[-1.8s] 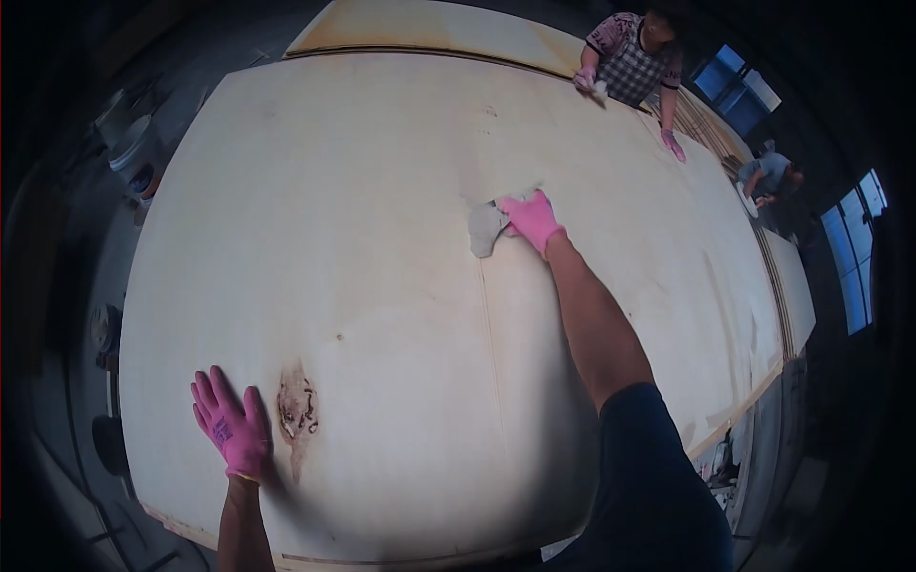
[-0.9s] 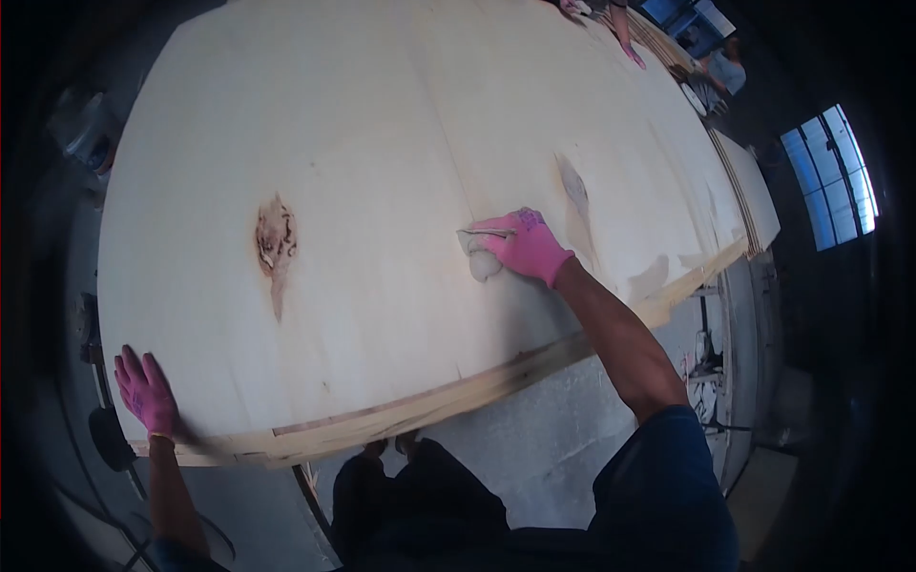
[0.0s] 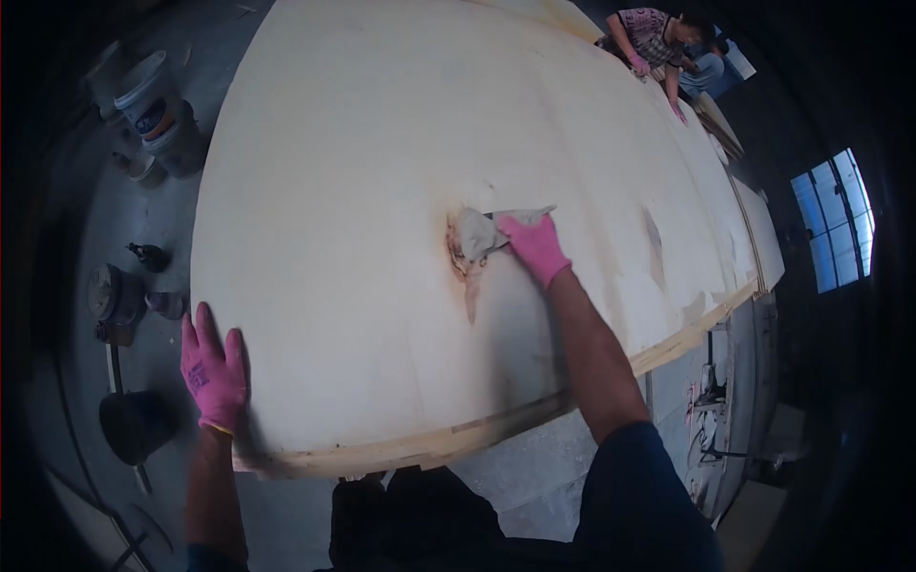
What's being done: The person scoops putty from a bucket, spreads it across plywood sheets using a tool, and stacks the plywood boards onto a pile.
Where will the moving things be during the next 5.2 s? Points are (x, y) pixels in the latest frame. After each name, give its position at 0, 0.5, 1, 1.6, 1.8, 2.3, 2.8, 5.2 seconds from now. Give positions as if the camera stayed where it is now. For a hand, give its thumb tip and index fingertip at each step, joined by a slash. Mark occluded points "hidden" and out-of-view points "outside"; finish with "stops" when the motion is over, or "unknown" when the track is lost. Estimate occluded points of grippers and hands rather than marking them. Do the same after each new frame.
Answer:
putty scraper loaded with grey putty: (495, 227) (445, 310) (509, 265) (411, 428) (314, 427) (323, 423) (173, 348) hidden
left hand: (230, 334)/(198, 304) (233, 337)/(197, 305) (221, 348)/(199, 309) (220, 345)/(203, 308) (221, 355)/(207, 311) (127, 293)/(134, 270) (122, 232)/(128, 227) unknown
right hand: (504, 220)/(506, 214) (457, 314)/(448, 298) (514, 262)/(510, 258) (416, 435)/(417, 418) (312, 448)/(317, 423) (318, 430)/(328, 416) (169, 352)/(182, 349) unknown

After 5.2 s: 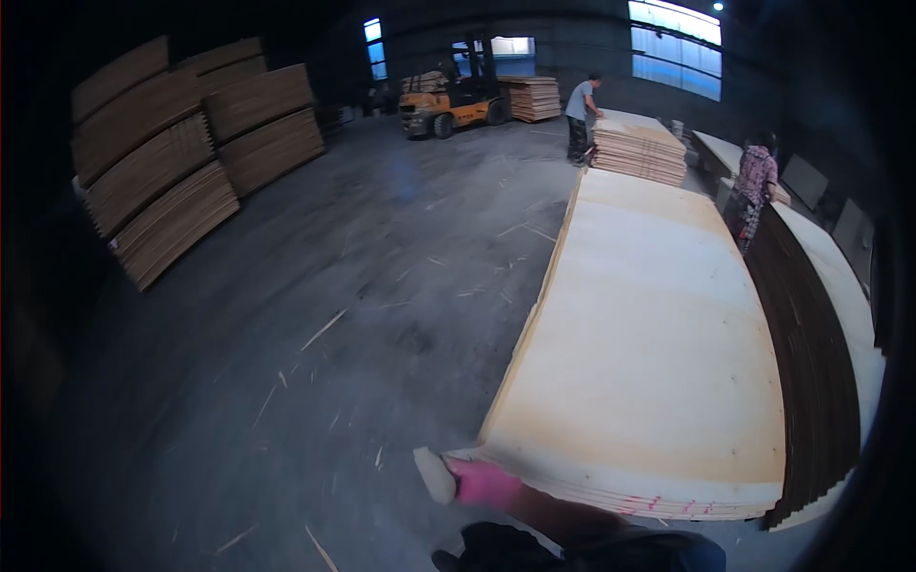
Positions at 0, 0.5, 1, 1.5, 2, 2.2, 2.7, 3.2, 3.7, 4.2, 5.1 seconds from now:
putty scraper loaded with grey putty: hidden hidden hidden (607, 457) (640, 459) (592, 453) (535, 431) (530, 392) (535, 391) (549, 344) (583, 290)

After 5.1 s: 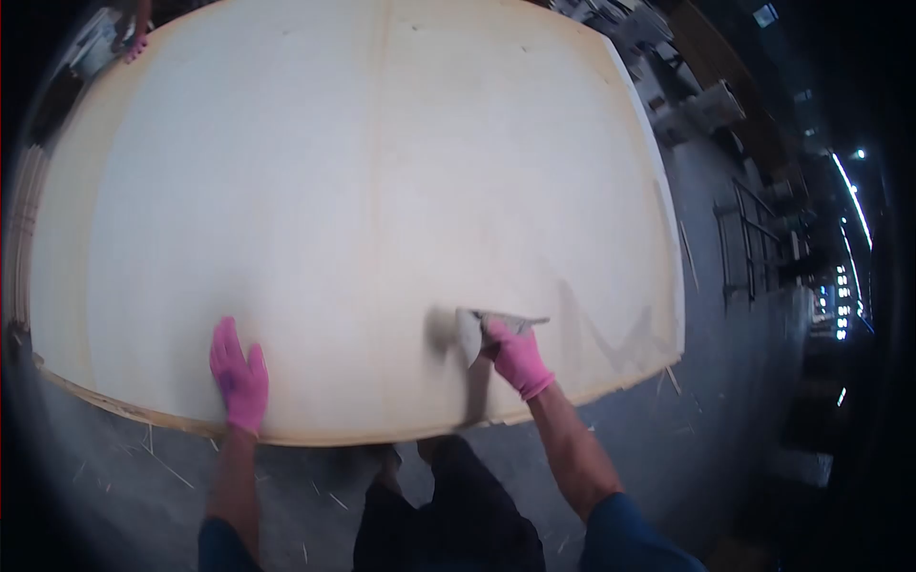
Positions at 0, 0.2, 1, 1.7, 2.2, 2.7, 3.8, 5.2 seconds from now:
putty scraper loaded with grey putty: (485, 325) (425, 165) (400, 334) (258, 395) (170, 398) (127, 340) (101, 162) (51, 367)
left hand: (253, 348)/(230, 323) (215, 272)/(184, 259) (205, 381)/(203, 359) (197, 496)/(204, 490) (146, 481)/(152, 477) (68, 335)/(58, 323) (57, 290)/(47, 281) (45, 349)/(39, 332)
right hand: (488, 316)/(480, 311) (428, 164)/(421, 162) (402, 353)/(393, 330) (256, 398)/(264, 389) (172, 405)/(170, 390) (124, 343)/(128, 339) (97, 164)/(104, 164) (52, 371)/(51, 363)

